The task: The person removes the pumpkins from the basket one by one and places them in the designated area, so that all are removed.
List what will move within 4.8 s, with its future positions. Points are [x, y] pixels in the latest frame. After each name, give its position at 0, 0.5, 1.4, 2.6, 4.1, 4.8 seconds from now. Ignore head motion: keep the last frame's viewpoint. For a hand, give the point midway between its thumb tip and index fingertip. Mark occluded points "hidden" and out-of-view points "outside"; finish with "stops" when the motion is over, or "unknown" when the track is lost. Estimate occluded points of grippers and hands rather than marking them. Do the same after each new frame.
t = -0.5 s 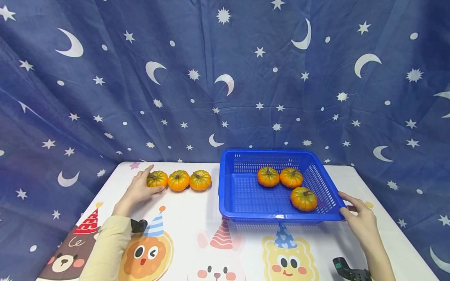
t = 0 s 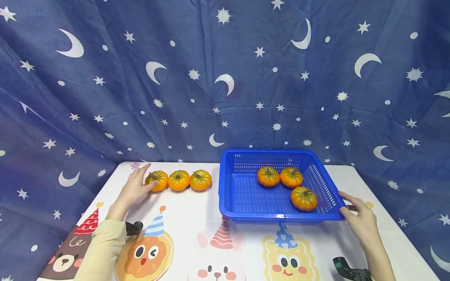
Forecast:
left hand: [153, 172] [159, 164] [191, 151] [227, 142] [275, 155] [273, 163]

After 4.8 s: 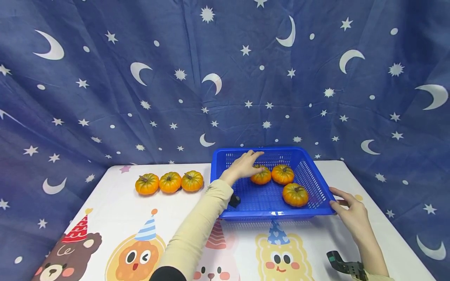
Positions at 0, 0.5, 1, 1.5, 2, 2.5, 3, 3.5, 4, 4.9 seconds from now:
small orange pumpkin: [261, 176] [261, 175] [261, 175] [261, 175] [262, 176] [263, 174] [267, 170] [265, 165] [259, 161] [235, 170]
left hand: [264, 161] [264, 168] [262, 173] [262, 174] [263, 174] [264, 172] [267, 168] [265, 164] [261, 159] [235, 168]

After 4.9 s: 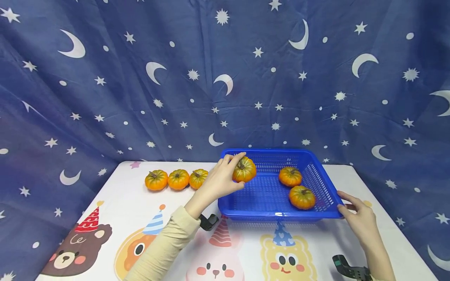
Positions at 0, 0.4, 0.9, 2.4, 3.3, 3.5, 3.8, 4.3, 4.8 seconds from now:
small orange pumpkin: [244, 169] [231, 174] [215, 180] [196, 191] [195, 197] stops
left hand: [244, 168] [232, 172] [217, 177] [197, 190] [197, 195] [197, 195] [197, 194] [195, 191] [196, 186]

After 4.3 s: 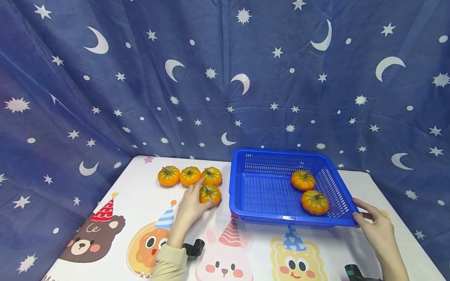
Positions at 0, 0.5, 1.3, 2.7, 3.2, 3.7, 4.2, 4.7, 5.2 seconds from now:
left hand: [207, 189] [208, 185] [225, 171] [275, 165] [292, 169] [305, 176] [317, 180] [320, 189] [322, 198]

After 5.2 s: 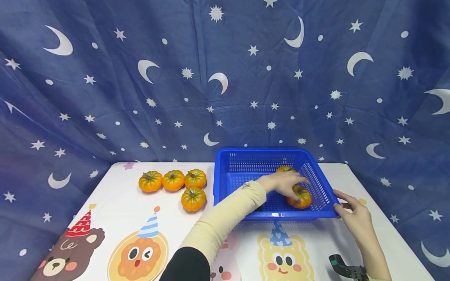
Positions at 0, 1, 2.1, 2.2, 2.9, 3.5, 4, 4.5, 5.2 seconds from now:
small orange pumpkin: [300, 197] [300, 198] [295, 189] [294, 187] [277, 173] [259, 170] [242, 170] [222, 169] [199, 174]
left hand: [304, 193] [304, 198] [297, 189] [295, 188] [278, 175] [260, 172] [244, 172] [225, 170] [202, 174]

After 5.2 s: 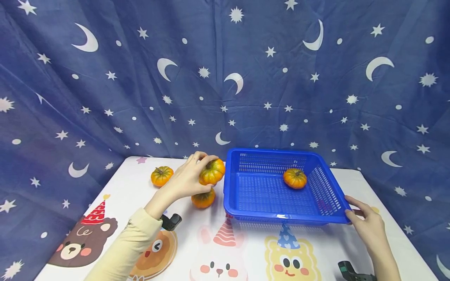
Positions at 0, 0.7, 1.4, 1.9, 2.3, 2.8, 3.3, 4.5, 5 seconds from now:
small orange pumpkin: [212, 172] [195, 177] [184, 185] [181, 190] [180, 193] stops
left hand: [215, 172] [197, 177] [187, 184] [184, 189] [182, 193] [181, 194] [180, 194] [178, 192] [176, 186]

